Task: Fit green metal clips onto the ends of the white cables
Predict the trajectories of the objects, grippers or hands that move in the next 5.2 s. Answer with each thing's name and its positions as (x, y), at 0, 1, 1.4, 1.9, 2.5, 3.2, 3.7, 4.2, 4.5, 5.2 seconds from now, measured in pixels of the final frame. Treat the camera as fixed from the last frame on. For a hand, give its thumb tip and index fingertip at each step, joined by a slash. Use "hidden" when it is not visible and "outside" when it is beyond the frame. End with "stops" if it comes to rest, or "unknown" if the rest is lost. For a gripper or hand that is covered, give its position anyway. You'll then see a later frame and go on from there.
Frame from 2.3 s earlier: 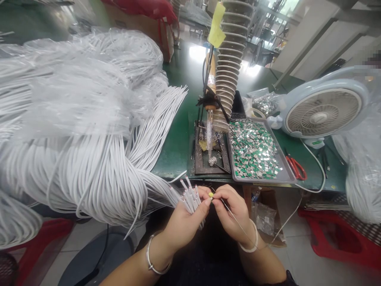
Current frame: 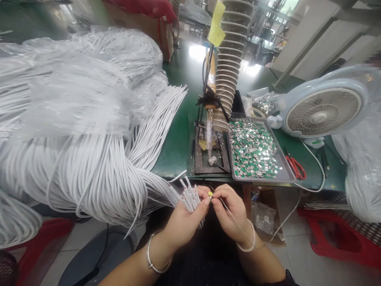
left hand: (210, 198)/(208, 201) (209, 199)/(208, 202) (209, 199)/(208, 202) (210, 200)/(208, 202) (210, 200)/(209, 203) (209, 198)/(209, 203) (210, 198)/(208, 214) (210, 202)/(211, 205) stops

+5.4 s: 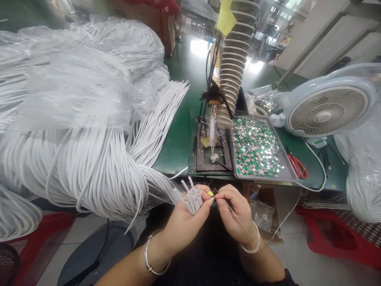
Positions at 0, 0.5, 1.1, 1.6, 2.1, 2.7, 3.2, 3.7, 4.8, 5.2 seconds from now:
bunch of white cables: (192, 200) (192, 201) (193, 200) (194, 200) (197, 201) (188, 194) (184, 193) (186, 195) (192, 196) (188, 194)
small green metal clip: (214, 204) (214, 205) (214, 203) (215, 205) (217, 205) (219, 198) (210, 198) (210, 200) hidden hidden
thin solder wire: (240, 220) (240, 221) (241, 220) (243, 217) (246, 210) (242, 210) (236, 214) (237, 215) (242, 224) (237, 225)
left hand: (210, 199)/(211, 202) (211, 201)/(211, 202) (211, 198)/(211, 200) (213, 199)/(213, 202) (212, 200)/(214, 203) (208, 193)/(207, 197) (207, 193)/(206, 196) (208, 195)/(208, 196) (211, 197)/(210, 200) (210, 194)/(208, 198)
right hand: (219, 200)/(215, 203) (219, 201)/(215, 202) (218, 197)/(214, 200) (216, 196)/(216, 203) (213, 194)/(216, 201) (218, 189)/(218, 194) (215, 193)/(212, 195) (213, 195)/(212, 198) (219, 195)/(218, 201) (216, 194)/(212, 198)

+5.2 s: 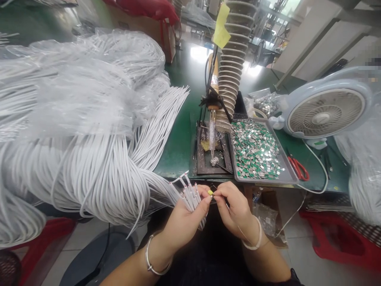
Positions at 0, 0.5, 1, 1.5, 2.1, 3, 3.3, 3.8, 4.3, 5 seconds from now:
bunch of white cables: (189, 198) (190, 198) (191, 199) (192, 199) (190, 195) (191, 184) (186, 187) (185, 187) (187, 190) (193, 201)
small green metal clip: hidden hidden hidden hidden (221, 194) (219, 180) hidden hidden hidden hidden
red-handled scissors: (298, 167) (298, 167) (298, 167) (298, 167) (298, 167) (298, 167) (298, 167) (294, 163) (302, 194) (232, 214)
thin solder wire: (239, 228) (239, 228) (239, 229) (239, 228) (242, 208) (243, 201) (271, 186) hidden hidden (263, 236)
left hand: (211, 197)/(209, 201) (210, 199)/(209, 201) (211, 199)/(210, 202) (212, 200)/(210, 202) (210, 194)/(209, 198) (209, 184)/(209, 189) (205, 186)/(205, 190) (208, 187)/(206, 191) (207, 187)/(208, 191) (213, 200)/(216, 199)
right hand: (217, 198)/(213, 201) (217, 198)/(211, 200) (217, 200)/(209, 200) (218, 199)/(209, 206) (225, 190)/(221, 192) (225, 183)/(224, 182) (262, 165)/(256, 162) (291, 164)/(291, 164) (292, 188)/(295, 179) (230, 226)/(229, 206)

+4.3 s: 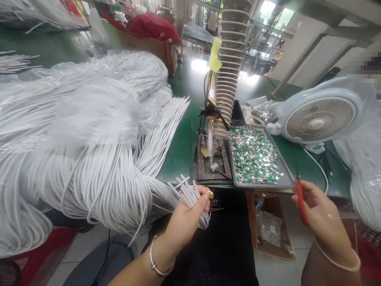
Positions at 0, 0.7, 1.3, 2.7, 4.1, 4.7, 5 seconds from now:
bunch of white cables: (188, 195) (194, 206) (196, 207) (199, 213) (200, 213) (203, 215) (199, 212)
red-handled scissors: (301, 199) (232, 220) (232, 219) (232, 224) stops
left hand: (207, 193)/(208, 196) (213, 205)/(215, 204) (214, 205)/(217, 205) (212, 206)/(216, 213) (214, 207)/(216, 212) (211, 213)/(215, 225) (215, 213)/(215, 217)
right hand: (291, 193)/(294, 183) (230, 232)/(229, 211) (231, 231)/(228, 210) (231, 227)/(229, 221) stops

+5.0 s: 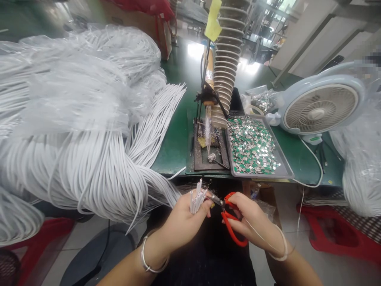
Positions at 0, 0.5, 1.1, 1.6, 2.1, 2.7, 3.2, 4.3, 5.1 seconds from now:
bunch of white cables: (196, 201) (199, 206) (195, 203) (197, 206) (192, 200) (193, 203) (190, 200) (193, 214) (194, 208)
red-handled scissors: (229, 212) (230, 213) (229, 213) (230, 213) (229, 215) (229, 213) (230, 216) (240, 212) (230, 229)
left hand: (211, 202)/(212, 206) (206, 202)/(211, 211) (210, 202)/(210, 207) (208, 200)/(211, 208) (211, 205)/(208, 213) (208, 200)/(210, 203) (213, 207)/(208, 207) (216, 211)/(217, 219) (214, 201)/(217, 196)
right hand: (225, 217)/(226, 211) (225, 217)/(227, 213) (225, 217)/(226, 212) (225, 217)/(227, 214) (224, 222)/(225, 214) (224, 217)/(227, 214) (225, 221)/(228, 217) (243, 208)/(231, 209) (227, 233)/(218, 224)

